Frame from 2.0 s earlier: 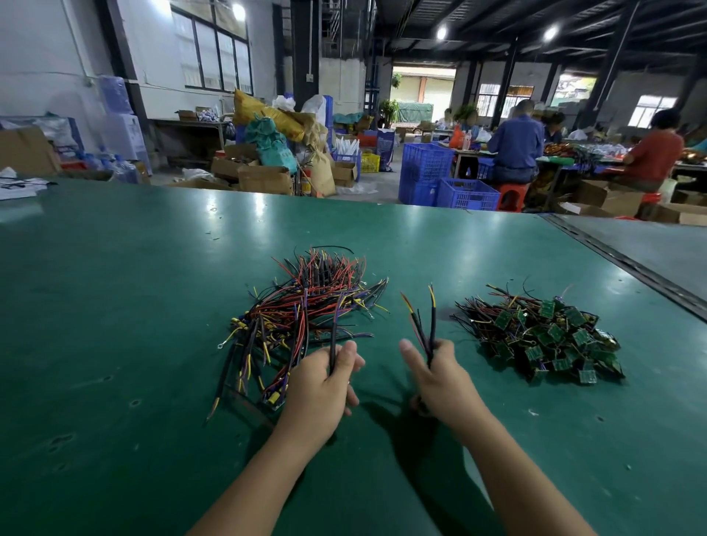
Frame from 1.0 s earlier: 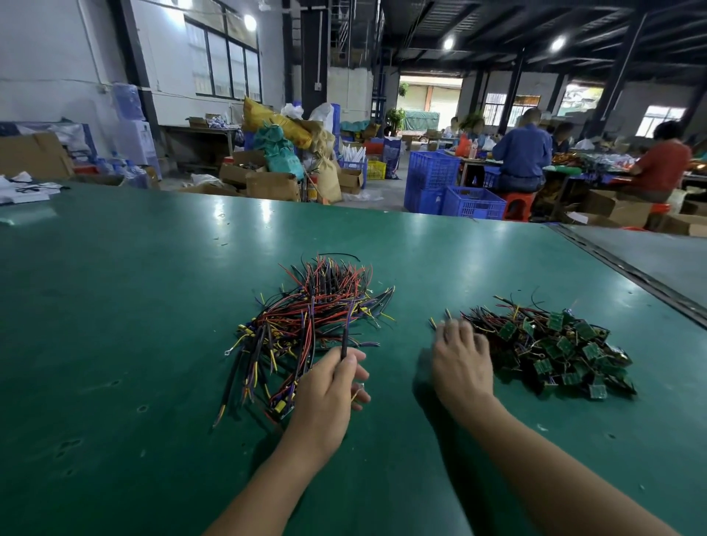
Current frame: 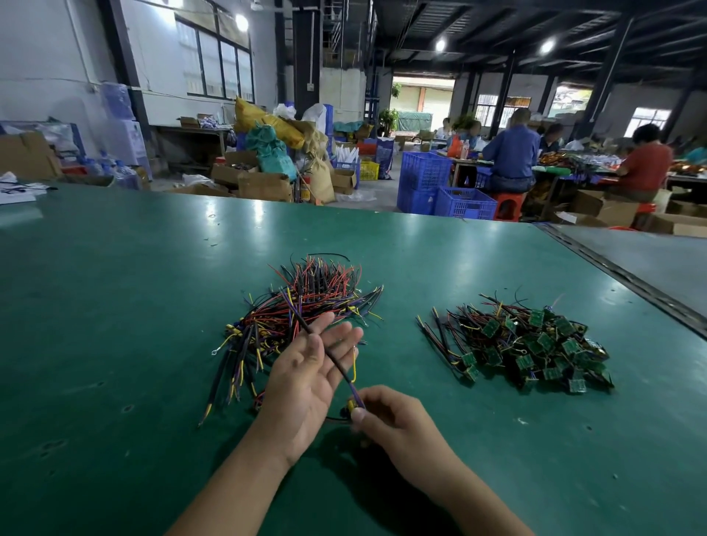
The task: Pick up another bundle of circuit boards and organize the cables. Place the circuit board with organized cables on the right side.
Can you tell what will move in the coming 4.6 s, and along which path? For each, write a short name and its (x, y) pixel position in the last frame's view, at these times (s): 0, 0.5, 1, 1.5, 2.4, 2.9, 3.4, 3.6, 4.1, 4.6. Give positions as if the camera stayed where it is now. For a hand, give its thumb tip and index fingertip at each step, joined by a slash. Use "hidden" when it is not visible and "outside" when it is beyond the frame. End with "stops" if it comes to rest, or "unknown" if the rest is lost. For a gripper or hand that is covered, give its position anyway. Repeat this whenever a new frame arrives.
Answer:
single circuit board with cables: (345, 378) (406, 365) (366, 368) (364, 372) (364, 369) (358, 370) (352, 369) (350, 368) (467, 316) hidden
left hand: (317, 336)/(334, 317) (363, 377)/(377, 387) (360, 364)/(368, 360) (363, 368)/(362, 361) (362, 368)/(361, 362) (356, 368)/(334, 356) (353, 367)/(354, 346) (346, 361)/(349, 341) (347, 364)/(353, 354) (353, 370)/(358, 363)
right hand: (350, 413)/(347, 411) (409, 363)/(403, 362) (383, 381)/(364, 362) (380, 391)/(377, 356) (362, 394)/(357, 383) (371, 387)/(355, 394) (370, 386)/(352, 388) (377, 391)/(354, 386) (467, 320)/(472, 316) (436, 361)/(422, 328)

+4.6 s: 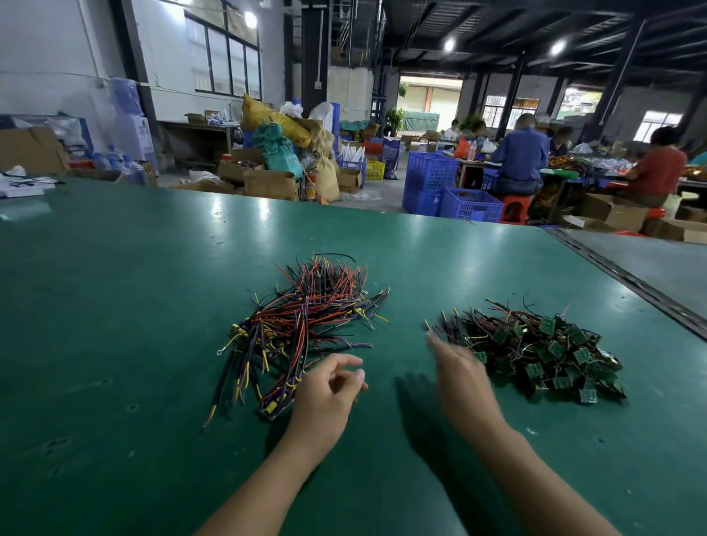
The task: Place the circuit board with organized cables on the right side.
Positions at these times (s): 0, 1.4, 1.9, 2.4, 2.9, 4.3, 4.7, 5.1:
strip of circuit boards with cables: (287, 381) (339, 353) (343, 373) (365, 396) (374, 400) (375, 413) (375, 418) (370, 415)
left hand: (359, 374)/(365, 367) (370, 375)/(329, 359) (322, 362)/(329, 346) (378, 379)/(355, 362) (378, 387)/(377, 373) (380, 408)/(374, 385) (383, 421)/(374, 396) (376, 399)/(377, 376)
right hand: (443, 367)/(430, 333) (344, 400)/(353, 372) (372, 386)/(369, 371) (375, 385)/(372, 373) (381, 387)/(379, 357) (384, 399)/(381, 388) (385, 405)/(377, 391) (386, 399)/(381, 379)

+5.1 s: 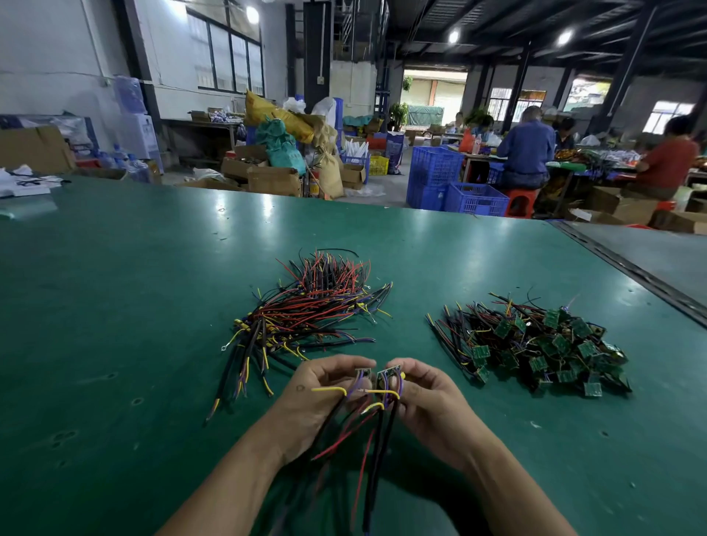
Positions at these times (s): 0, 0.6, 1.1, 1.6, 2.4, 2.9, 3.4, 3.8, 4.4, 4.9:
strip of circuit boards with cables: (370, 407) (388, 410) (367, 405) (364, 404) (375, 402) (361, 404) (360, 414) (356, 421) (362, 424) (366, 430)
left hand: (378, 392)/(379, 370) (362, 390)/(374, 360) (388, 404)/(386, 371) (387, 396)/(381, 375) (380, 387)/(363, 364) (354, 388)/(369, 382) (373, 409)/(376, 395) (349, 359)/(346, 383) (363, 398)/(361, 403) (360, 390)/(367, 411)
right hand: (388, 392)/(383, 373) (390, 387)/(398, 368) (373, 393)/(387, 382) (382, 394)/(384, 362) (410, 383)/(404, 365) (387, 389)/(390, 376) (381, 393)/(386, 378) (372, 399)/(364, 388) (387, 432)/(354, 378) (378, 446)/(369, 411)

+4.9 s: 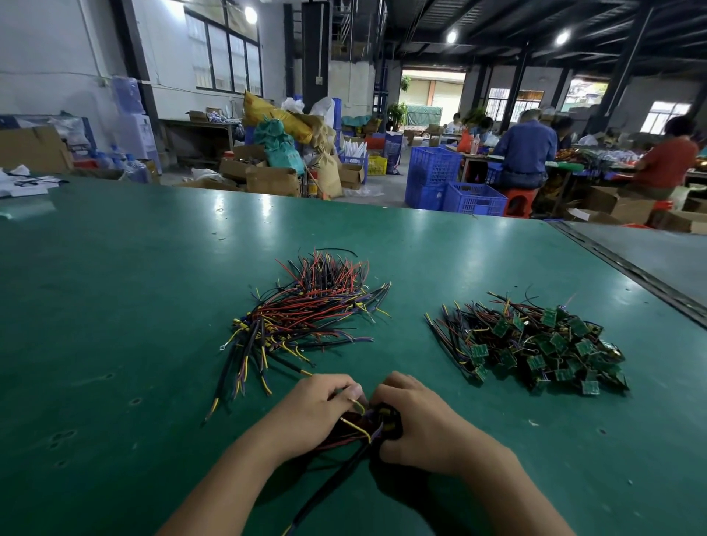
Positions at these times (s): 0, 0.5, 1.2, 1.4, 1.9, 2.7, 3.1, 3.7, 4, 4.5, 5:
strip of circuit boards with cables: (365, 429) (364, 429) (406, 365) (390, 371) (343, 377) (343, 358) (465, 302) (470, 325) (463, 324) (467, 336) (467, 336)
left hand: (359, 389)/(366, 410) (355, 382)/(357, 405) (409, 437)/(408, 443) (404, 397)/(390, 371) (349, 347)/(358, 356) (341, 347)/(347, 343) (357, 349)/(360, 356) (354, 347)/(360, 359) (351, 344)/(361, 360) (359, 361)/(362, 369) (271, 344)/(246, 326)
right hand: (377, 445)/(367, 410) (363, 451)/(348, 409) (405, 374)/(412, 369) (383, 380)/(386, 373) (345, 395)/(335, 376) (365, 385)/(364, 366) (454, 315)/(458, 302) (454, 335)/(476, 326) (447, 344)/(458, 330) (399, 356)/(386, 385) (410, 348)/(397, 397)

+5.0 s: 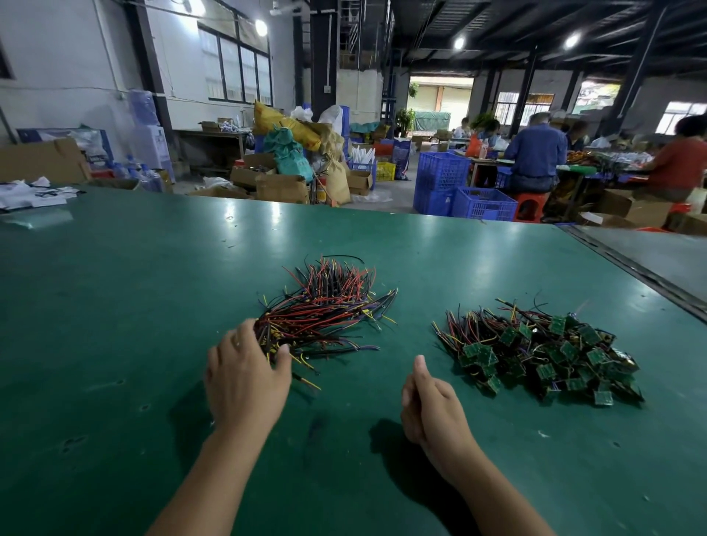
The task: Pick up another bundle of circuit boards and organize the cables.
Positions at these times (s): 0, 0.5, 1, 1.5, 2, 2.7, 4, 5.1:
circuit board panel with red and black cables: (278, 332) (309, 332) (305, 310) (330, 326) (359, 335) (373, 343) (347, 366) (352, 376)
left hand: (277, 352)/(253, 333) (298, 344)/(289, 338) (282, 328)/(285, 314) (295, 341)/(326, 327) (334, 387)/(349, 331) (313, 343)/(348, 353) (339, 361)/(343, 359) (352, 404)/(360, 360)
right hand: (416, 357)/(403, 406) (406, 365)/(397, 360) (402, 377)/(385, 371) (393, 360)/(361, 390) (394, 353)/(366, 357) (391, 368)/(375, 378) (396, 371)/(384, 366) (386, 392)/(379, 387)

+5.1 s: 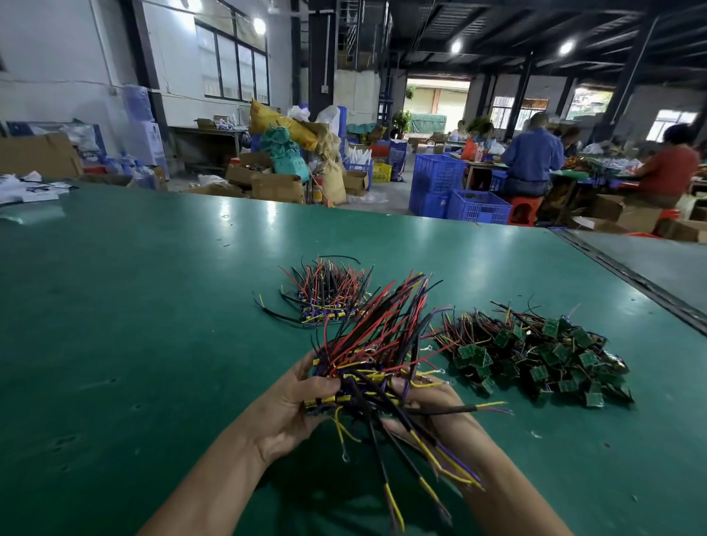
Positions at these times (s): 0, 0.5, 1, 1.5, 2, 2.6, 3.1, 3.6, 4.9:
circuit board panel with red and black cables: (348, 376) (341, 376) (324, 357) (254, 324) (243, 358) (237, 372) stops
narrow circuit board panel with red and black cables: (392, 359) (390, 365) (409, 349) (424, 350) (418, 375) (382, 386) (358, 373) (355, 375) (364, 382)
left hand: (348, 404)/(356, 360) (338, 401)/(352, 353) (325, 376)/(328, 341) (265, 336)/(249, 319) (256, 372)/(212, 360) (372, 388)/(375, 381) (361, 382)/(357, 380) (371, 393)/(367, 382) (349, 377)/(367, 375)
right hand: (382, 392)/(375, 387) (382, 394)/(376, 396) (385, 377)/(381, 364) (416, 357)/(399, 352) (434, 395)/(387, 371) (392, 386)/(371, 394) (372, 389)/(373, 371) (376, 387)/(368, 381) (361, 396)/(362, 392)

